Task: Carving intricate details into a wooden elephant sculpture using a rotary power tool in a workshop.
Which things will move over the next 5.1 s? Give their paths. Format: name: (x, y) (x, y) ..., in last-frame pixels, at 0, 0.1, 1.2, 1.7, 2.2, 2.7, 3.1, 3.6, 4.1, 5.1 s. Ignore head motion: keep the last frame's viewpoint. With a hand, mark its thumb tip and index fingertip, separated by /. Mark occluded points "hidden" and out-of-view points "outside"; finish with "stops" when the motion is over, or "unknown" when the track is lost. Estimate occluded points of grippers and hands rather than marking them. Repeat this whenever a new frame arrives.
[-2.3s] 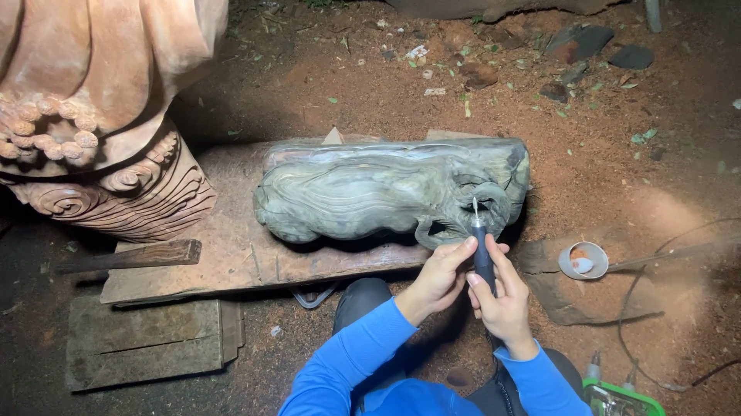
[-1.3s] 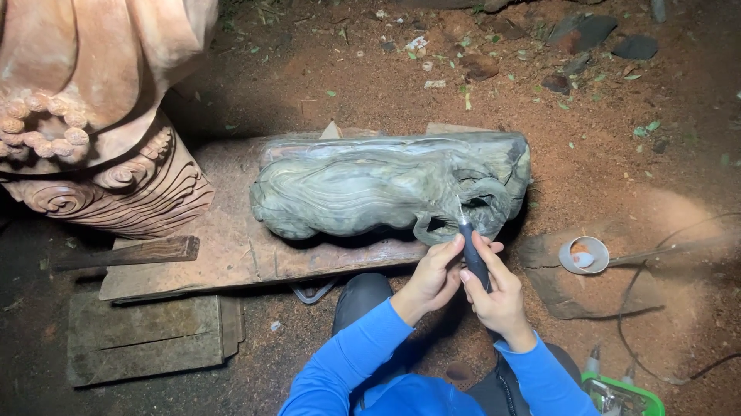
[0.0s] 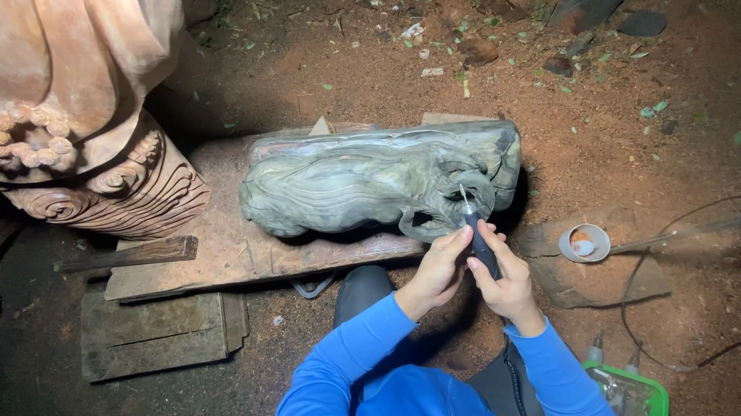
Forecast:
dark handheld rotary carving tool: (482, 243) (485, 241) (470, 287) (459, 256) (452, 243) (455, 246) (456, 247) (457, 238) (459, 242) (402, 305)
left hand: (471, 222)/(491, 229) (475, 222)/(493, 229) (450, 277)/(462, 266) (435, 241)/(450, 233) (427, 237)/(450, 226) (429, 240)/(452, 225) (429, 241)/(452, 228) (435, 234)/(455, 231) (433, 238)/(453, 224) (403, 286)/(404, 272)
right hand: (473, 257)/(481, 222) (473, 257)/(482, 222) (469, 306)/(472, 269) (462, 268)/(443, 244) (464, 263)/(435, 234) (467, 265)/(438, 236) (467, 266)/(437, 237) (472, 259)/(445, 228) (472, 262)/(443, 232) (396, 314)/(413, 279)

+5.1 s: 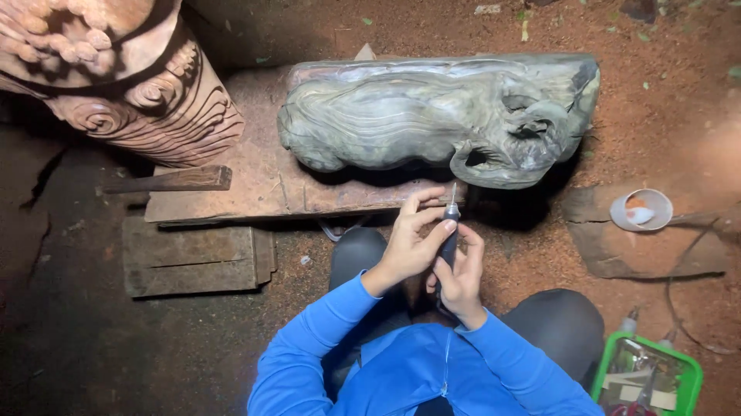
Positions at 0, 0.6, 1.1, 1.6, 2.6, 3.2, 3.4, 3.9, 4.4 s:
dark handheld rotary carving tool: (448, 247) (409, 236) (488, 247) (517, 242) (504, 205) (507, 207) (502, 232) (387, 238) (383, 196)
left hand: (455, 225)/(457, 211) (437, 202)/(432, 210) (489, 217)/(500, 210) (510, 215)/(532, 205) (497, 171)/(520, 172) (505, 169)/(526, 172) (501, 209)/(522, 202) (408, 219)/(412, 212) (417, 171)/(404, 182)
right hand: (439, 257)/(459, 224) (395, 247)/(393, 216) (482, 266)/(513, 225) (505, 263)/(527, 218) (498, 228)/(519, 186) (498, 228)/(522, 185) (492, 261)/(517, 216) (375, 253)/(372, 237) (365, 203)/(369, 177)

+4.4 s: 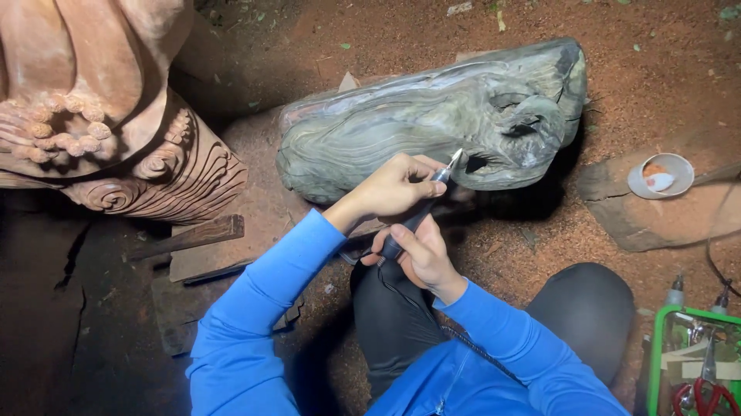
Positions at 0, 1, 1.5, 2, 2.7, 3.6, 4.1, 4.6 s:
right hand: (396, 230)/(395, 201) (395, 226)/(394, 203) (394, 227)/(390, 206) (394, 225)/(390, 206) (392, 225)/(386, 206) (389, 222)/(388, 208) (385, 216)/(384, 202) (393, 229)/(393, 203)

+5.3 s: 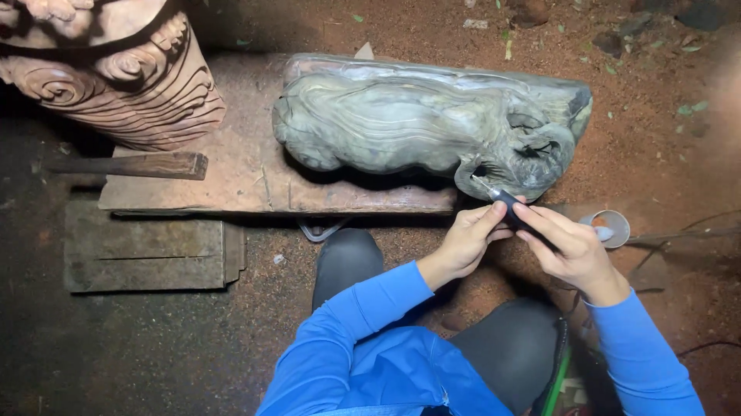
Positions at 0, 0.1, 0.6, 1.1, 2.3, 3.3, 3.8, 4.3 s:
dark handheld rotary carving tool: (518, 215) (516, 213) (522, 206) (525, 207) (501, 246) (493, 227) (481, 260) (478, 287)
left hand: (500, 206)/(522, 202) (498, 204)/(519, 200) (504, 197)/(525, 194) (505, 198)/(527, 194) (495, 232)/(492, 233) (488, 214)/(484, 217) (457, 254)/(471, 241) (452, 291)/(455, 281)
right hand: (525, 237)/(519, 208) (525, 234)/(516, 205) (529, 227)/(525, 199) (531, 228)/(525, 199) (495, 259)/(505, 231) (485, 237)/(496, 211) (465, 277)/(470, 266) (458, 305)/(464, 288)

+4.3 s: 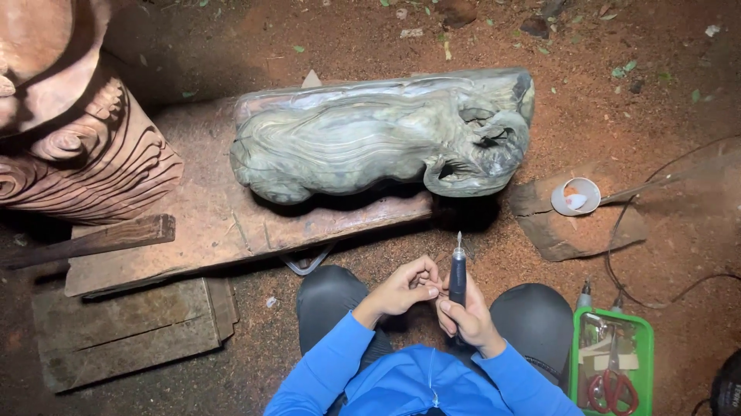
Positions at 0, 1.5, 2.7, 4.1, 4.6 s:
dark handheld rotary carving tool: (457, 283) (484, 198) (494, 198) stops
left hand: (434, 293)/(435, 283) (477, 193)/(493, 190) (483, 192)/(498, 191) (490, 187)/(507, 189) (489, 183)/(506, 186)
right hand: (443, 305)/(445, 288) (475, 216)/(495, 174) (483, 215)/(503, 175) (488, 213)/(507, 172) (484, 216)/(499, 181)

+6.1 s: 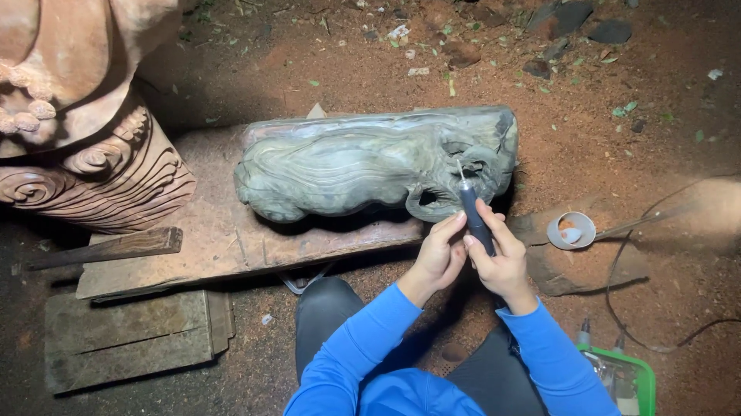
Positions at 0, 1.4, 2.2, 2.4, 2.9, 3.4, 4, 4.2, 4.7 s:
dark handheld rotary carving tool: (476, 220) (473, 224) (473, 222) (476, 220) (501, 222) (507, 267) (525, 278) (470, 283) (373, 280)
left hand: (468, 208)/(482, 211) (465, 211)/(477, 215) (465, 210)/(478, 211) (470, 210)/(482, 214) (492, 218)/(504, 222) (499, 270)/(508, 258) (375, 322)/(368, 316) (402, 283)/(405, 280) (381, 261)/(391, 256)
right hand: (470, 237)/(482, 200) (467, 243)/(477, 208) (465, 238)/(477, 204) (469, 235)/(483, 199) (492, 241)/(519, 207) (495, 282)/(527, 252) (509, 293)/(522, 271) (461, 295)/(455, 278) (355, 286)/(354, 297)

